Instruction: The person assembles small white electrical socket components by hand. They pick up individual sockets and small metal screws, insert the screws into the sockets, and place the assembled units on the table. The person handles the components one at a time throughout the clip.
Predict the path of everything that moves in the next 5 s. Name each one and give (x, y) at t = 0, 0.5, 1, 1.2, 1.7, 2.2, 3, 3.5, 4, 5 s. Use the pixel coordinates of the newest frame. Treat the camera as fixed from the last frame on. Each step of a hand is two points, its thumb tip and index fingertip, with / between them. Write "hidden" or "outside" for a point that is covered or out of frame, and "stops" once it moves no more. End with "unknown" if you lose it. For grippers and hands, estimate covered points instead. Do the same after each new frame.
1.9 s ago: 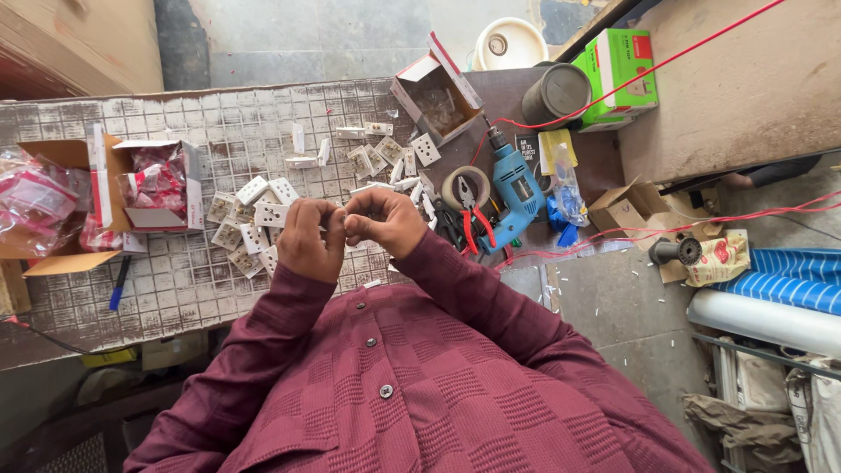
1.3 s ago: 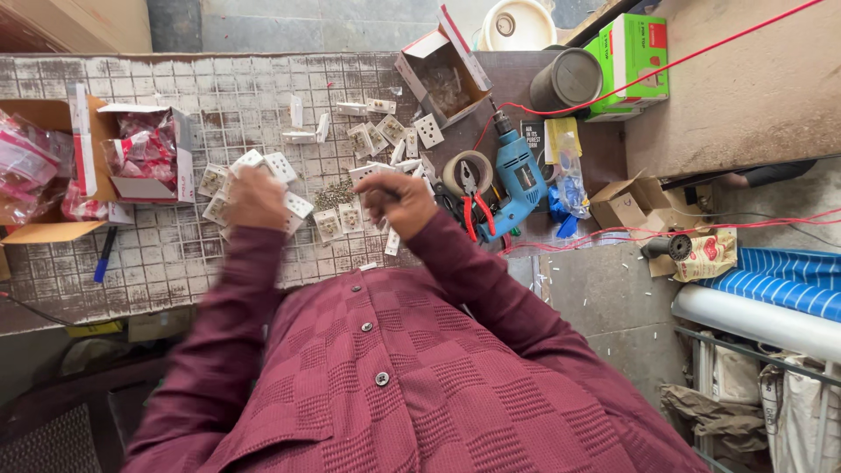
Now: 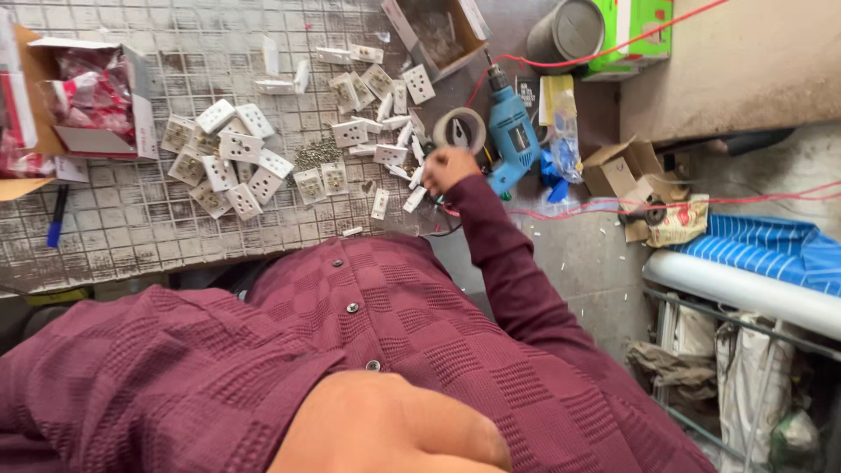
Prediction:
white five-hole socket: (418, 84) (418, 84) (418, 84) (418, 84) (418, 84) (418, 84) (413, 83) hidden hidden (426, 104)
left hand: outside (334, 239)/(327, 235) (307, 210)/(296, 207) (325, 227)/(315, 220) (334, 212)/(331, 182) (339, 191)/(338, 169) (353, 151)/(360, 128) (293, 186)/(300, 168) (260, 217)/(265, 203) (313, 203)/(317, 176)
right hand: (424, 158)/(421, 162) (417, 209)/(420, 199) (433, 86)/(435, 96) (422, 65)/(428, 59) (395, 165)/(389, 151) (413, 144)/(418, 142) (405, 79)/(409, 76) (391, 66)/(386, 65) (393, 40)/(403, 44) (367, 94)/(345, 95)

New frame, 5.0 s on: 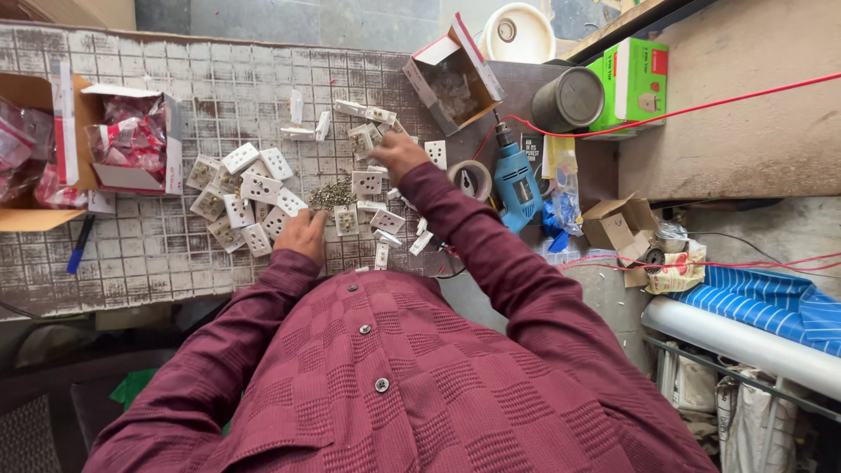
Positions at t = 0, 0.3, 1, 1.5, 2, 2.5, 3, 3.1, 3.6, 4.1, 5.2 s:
white socket with metal terminals: (226, 234) (226, 234) (217, 221) (173, 212) (166, 216) stops
left hand: (320, 236)/(326, 211) (310, 237)/(315, 216) (242, 226)/(233, 212) (185, 200)/(158, 203) (246, 205)/(240, 196) (242, 242)/(233, 242) (346, 224)/(334, 214) (347, 221)/(334, 209) (347, 219)/(335, 208) (314, 191)/(317, 185) (326, 203)/(323, 198)
right hand: (380, 139)/(359, 138) (366, 160)/(362, 157) (394, 230)/(382, 221) (276, 195)/(255, 182) (262, 217)/(267, 213) (447, 62)/(449, 71) (358, 219)/(352, 206) (354, 222)/(348, 213) (366, 225)/(359, 220) (357, 196)/(357, 200) (344, 194)/(349, 201)

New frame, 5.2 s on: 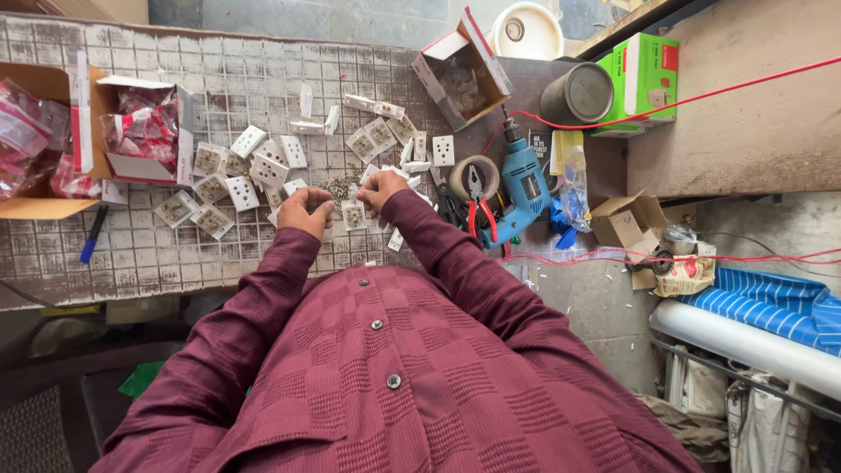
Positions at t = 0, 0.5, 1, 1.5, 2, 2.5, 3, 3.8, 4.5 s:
white socket with metal terminals: (353, 214) (353, 214) (353, 214) (353, 214) (353, 214) (353, 214) (353, 214) (377, 212) (379, 199)
left hand: (333, 199)/(330, 194) (352, 203)/(363, 193) (333, 224)/(324, 193) (306, 237)/(299, 199) (307, 244)/(296, 219) (341, 212)/(323, 207) (354, 259)/(342, 255) (288, 198)/(282, 178) (305, 204)/(302, 191)
right hand: (351, 190)/(357, 198) (357, 192)/(359, 193) (442, 104)/(459, 76) (386, 146)/(380, 146) (440, 140)/(453, 118) (394, 270)/(397, 261) (369, 223)/(366, 208) (373, 257)/(366, 241) (365, 228)/(368, 222)

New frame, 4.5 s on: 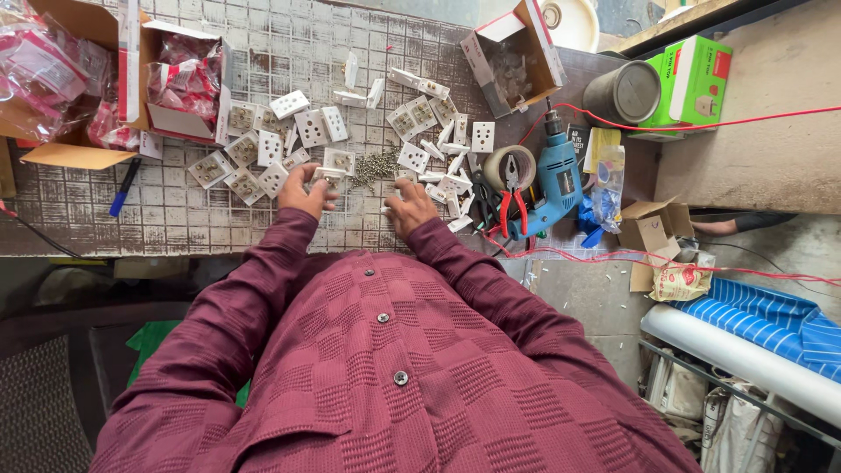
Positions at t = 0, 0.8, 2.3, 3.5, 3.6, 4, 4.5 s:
white five-hole socket: (334, 124) (334, 124) (334, 124) (334, 124) (334, 124) (318, 86) (312, 87)
left hand: (326, 175)/(322, 162) (301, 165)/(290, 155) (295, 177)/(273, 152) (302, 114)/(308, 110) (299, 112)/(300, 112) (309, 91)/(306, 84) (475, 80)/(490, 18)
right hand: (383, 206)/(386, 200) (323, 173)/(316, 150) (392, 118)/(397, 86) (332, 105)/(323, 95) (315, 115)/(309, 113) (310, 126)/(312, 118) (398, 186)/(395, 178)

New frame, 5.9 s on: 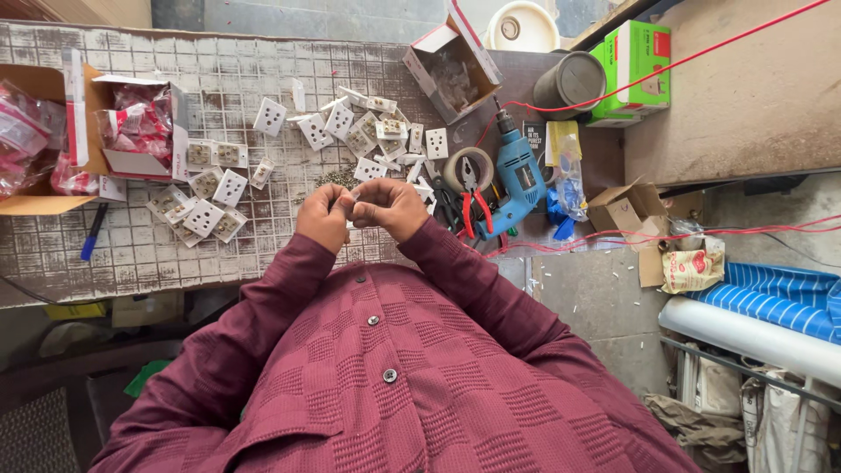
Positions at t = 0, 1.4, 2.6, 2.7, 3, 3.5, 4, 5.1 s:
left hand: (348, 196)/(351, 205) (296, 199)/(291, 194) (357, 198)/(356, 188) (299, 162)/(349, 155) (246, 148)/(348, 106) (269, 142)/(355, 118) (251, 171)/(307, 164) (219, 193)/(279, 186)
right hand: (358, 206)/(358, 197) (420, 108)/(423, 104) (377, 212)/(376, 201) (375, 212)/(379, 205) (374, 201)/(381, 197) (369, 205)/(375, 198) (372, 219)/(375, 213) (333, 178)/(325, 175)

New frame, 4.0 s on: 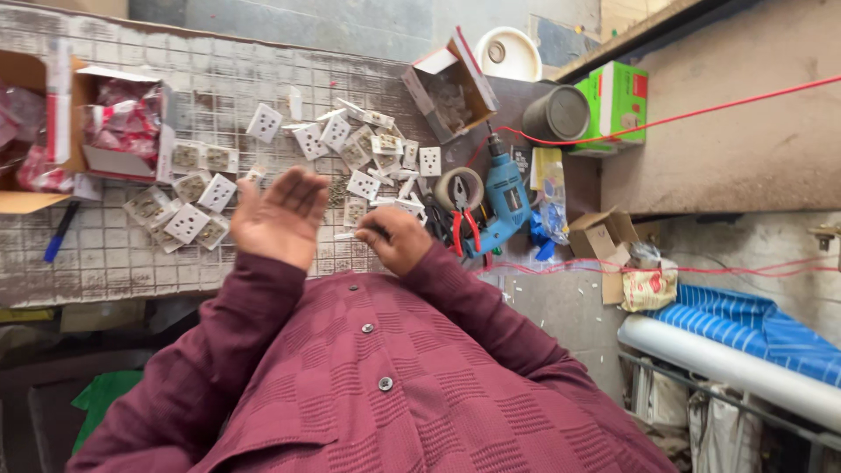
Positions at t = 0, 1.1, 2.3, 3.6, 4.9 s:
bunch of small metal screws: (338, 194) (311, 197) (376, 200) hidden hidden
left hand: (236, 175)/(296, 171) (198, 195)/(262, 191) (328, 180)/(334, 183) (245, 141)/(344, 115) (276, 146)/(354, 134)
right hand: (359, 231)/(362, 225) (317, 185)/(309, 181) (385, 176)/(374, 182) (365, 211)/(369, 201) (367, 212)/(371, 206)

